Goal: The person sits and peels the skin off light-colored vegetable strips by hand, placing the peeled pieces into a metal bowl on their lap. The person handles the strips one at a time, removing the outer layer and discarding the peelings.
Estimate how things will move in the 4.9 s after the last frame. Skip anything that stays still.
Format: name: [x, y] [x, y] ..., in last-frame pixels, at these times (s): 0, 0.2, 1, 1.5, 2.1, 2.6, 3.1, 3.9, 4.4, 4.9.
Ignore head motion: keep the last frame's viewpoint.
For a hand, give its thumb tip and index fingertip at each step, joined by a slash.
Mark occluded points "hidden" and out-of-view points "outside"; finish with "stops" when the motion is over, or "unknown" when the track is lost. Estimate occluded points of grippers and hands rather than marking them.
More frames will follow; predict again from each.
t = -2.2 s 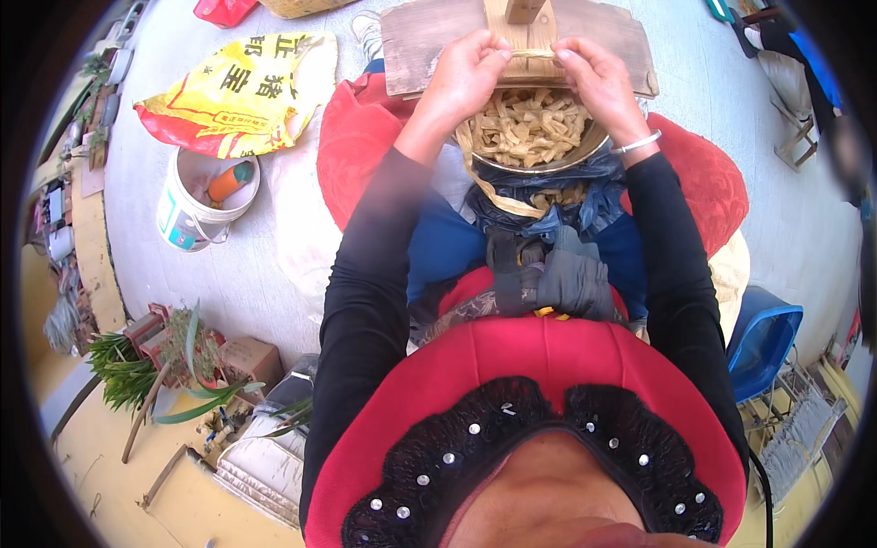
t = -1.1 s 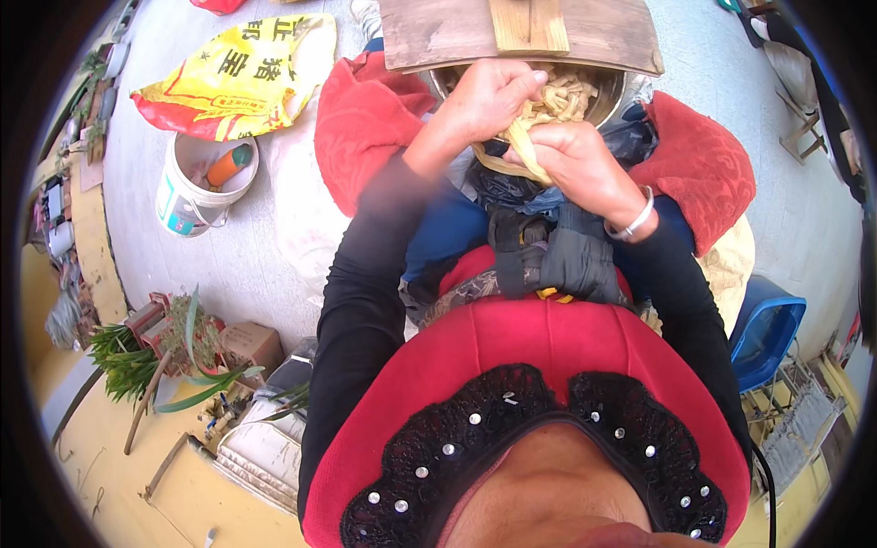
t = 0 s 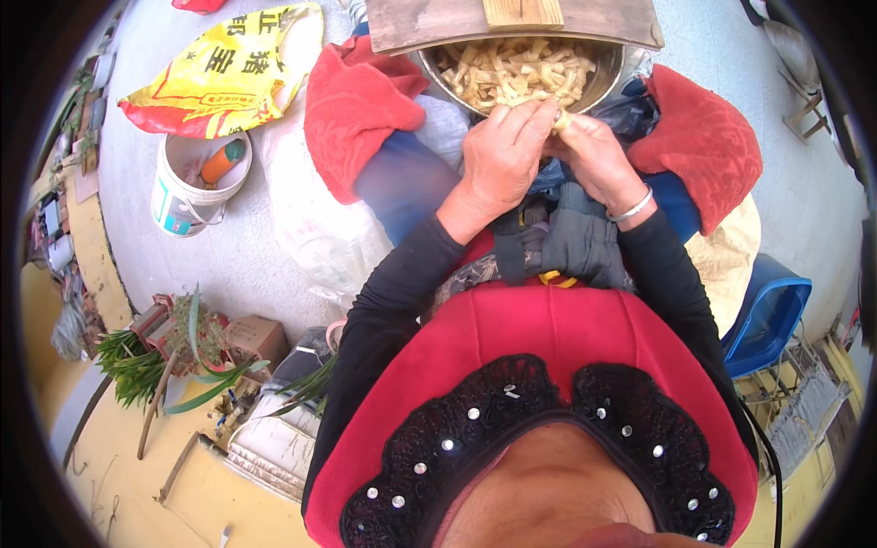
pale yellow food strip: [558, 118] [562, 119] [557, 106] [556, 97] [560, 116] [547, 59] [522, 2] [524, 142] [704, 183] [570, 90]
left hand: [538, 128]/[553, 103] [549, 131]/[557, 101] [547, 121]/[562, 137] [543, 115]/[539, 101] [538, 127]/[534, 125] [522, 58]/[529, 64] outside/[497, 1] [542, 55]/[544, 69] [623, 135]/[641, 158] [564, 122]/[563, 111]
right hand: [557, 118]/[536, 120] [567, 112]/[540, 105] [568, 79]/[557, 71] [572, 104]/[566, 105] [576, 115]/[573, 97] [581, 54]/[571, 58] outside [542, 34]/[555, 40] [675, 229]/[625, 179] [569, 87]/[558, 72]

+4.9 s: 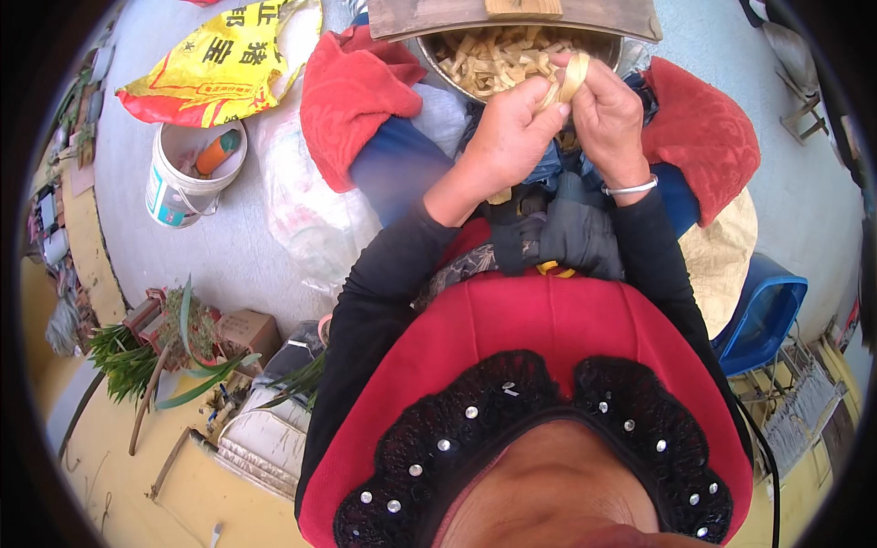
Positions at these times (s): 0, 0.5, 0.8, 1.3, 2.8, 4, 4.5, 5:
pale yellow food strip: [569, 78] [562, 120] [557, 96] [555, 95] [563, 93] [561, 125] [532, 7] outside
left hand: [562, 110]/[562, 99] [550, 129]/[554, 102] [558, 112]/[550, 93] [546, 81]/[561, 86] [545, 107]/[545, 93] [549, 126]/[552, 136] [504, 6]/[512, 14] outside
right hand: [568, 75]/[557, 60] [563, 109]/[533, 106] [557, 105]/[547, 96] [563, 88]/[560, 79] [584, 87]/[573, 76] [572, 133]/[569, 117] [565, 6]/[554, 4] outside

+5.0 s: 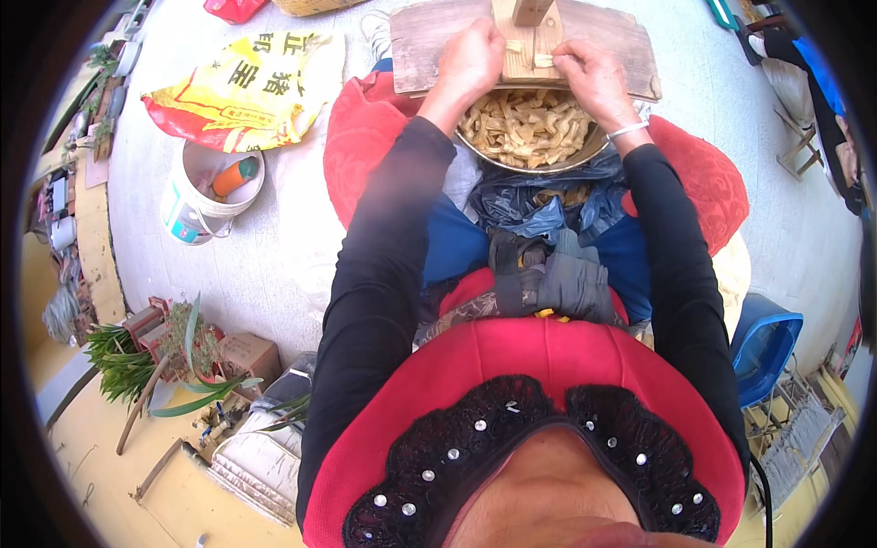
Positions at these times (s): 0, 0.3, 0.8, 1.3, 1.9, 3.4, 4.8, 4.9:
pale yellow food strip: [513, 47] [531, 82] [545, 164] [555, 118] [559, 159] [556, 160] [496, 202] [497, 202]
left hand: [504, 42]/[497, 44] [530, 78]/[532, 88] [540, 104]/[543, 128] [562, 143]/[561, 147] [538, 163]/[548, 144] [530, 170]/[528, 158] [489, 164]/[510, 175] [492, 161]/[514, 172]
right hand: [559, 59]/[558, 51] [539, 72]/[540, 60] [540, 160]/[517, 171] [559, 117]/[551, 107] [554, 154]/[534, 156] [573, 166]/[578, 171] [524, 226]/[503, 200] [522, 234]/[501, 212]

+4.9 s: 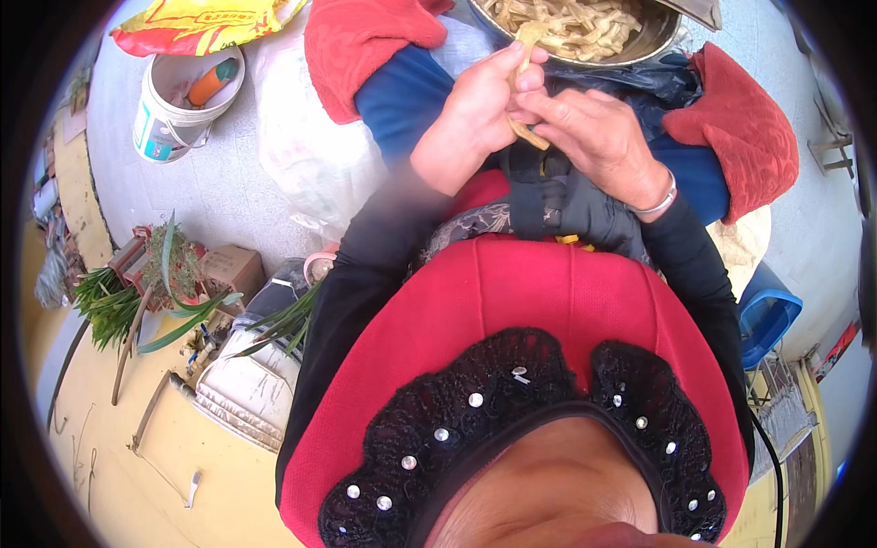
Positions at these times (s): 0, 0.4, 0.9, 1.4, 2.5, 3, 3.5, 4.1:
pale yellow food strip: [521, 89] [530, 90] [560, 87] [575, 86] [571, 73] [580, 76] [591, 79] [573, 92]
left hand: [517, 44]/[543, 59] [519, 26]/[541, 35] [542, 83]/[542, 73] [565, 86]/[554, 86] [578, 78]/[578, 70] [576, 75]/[571, 52] [587, 92]/[587, 83] [553, 65]/[547, 91]
right hand: [549, 130]/[528, 98] [546, 116]/[536, 97] [571, 76]/[564, 66] [603, 77]/[593, 65] [575, 77]/[565, 67] [593, 86]/[572, 62] [613, 86]/[591, 73] [593, 112]/[587, 95]

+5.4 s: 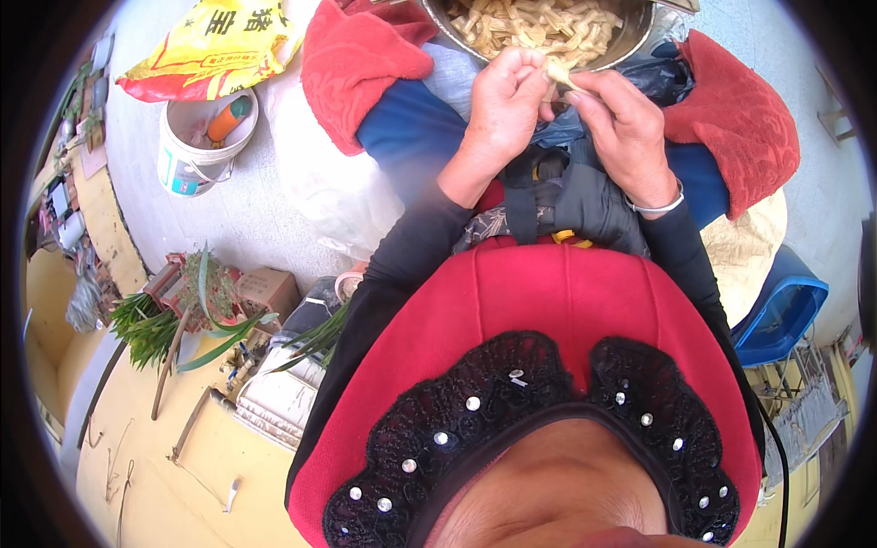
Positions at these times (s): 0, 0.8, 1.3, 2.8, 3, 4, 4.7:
pale yellow food strip: [559, 73] [550, 80] [544, 69] [562, 70] [572, 55] outside outside
left hand: [549, 75]/[551, 63] [545, 87]/[556, 96] [543, 79]/[565, 92] [558, 73]/[557, 62] [546, 50]/[547, 41] outside outside
right hand: [577, 95]/[579, 80] [570, 91]/[561, 64] [573, 81]/[566, 59] [585, 78]/[587, 76] [591, 67]/[594, 64] outside outside

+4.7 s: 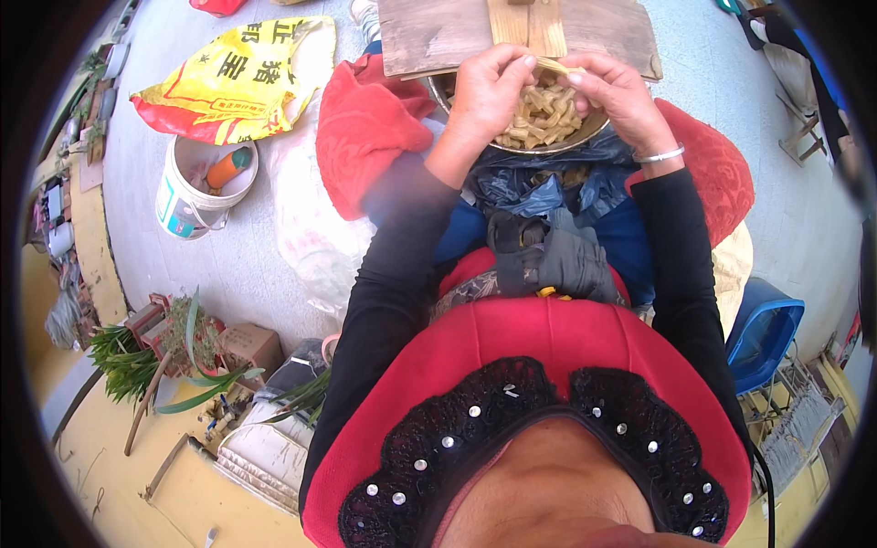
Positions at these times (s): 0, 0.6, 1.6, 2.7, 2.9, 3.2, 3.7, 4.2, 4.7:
pale yellow food strip: [551, 66] [535, 36] [581, 87] hidden hidden hidden hidden hidden hidden
long pale yellow food strip: hidden hidden hidden hidden hidden [543, 175] [572, 290] [604, 232] [499, 174]
dark blue plastic bag: [548, 185] [548, 185] [548, 185] [558, 175] [553, 173] [547, 175] [551, 184] [581, 198] [581, 198]
left hand: [532, 61]/[536, 60] [520, 34]/[518, 33] outside [547, 189]/[550, 181] [552, 226]/[558, 225] [556, 244]/[558, 241] [544, 236]/[544, 230] [527, 216]/[539, 219] [295, 260]/[335, 212]
right hand: [573, 70]/[558, 65] [557, 43]/[554, 34] [592, 90]/[574, 78] [569, 162]/[565, 167] [557, 172]/[557, 167] [547, 172]/[547, 165] [610, 329]/[598, 317] [662, 297]/[669, 243] [667, 248]/[661, 238]

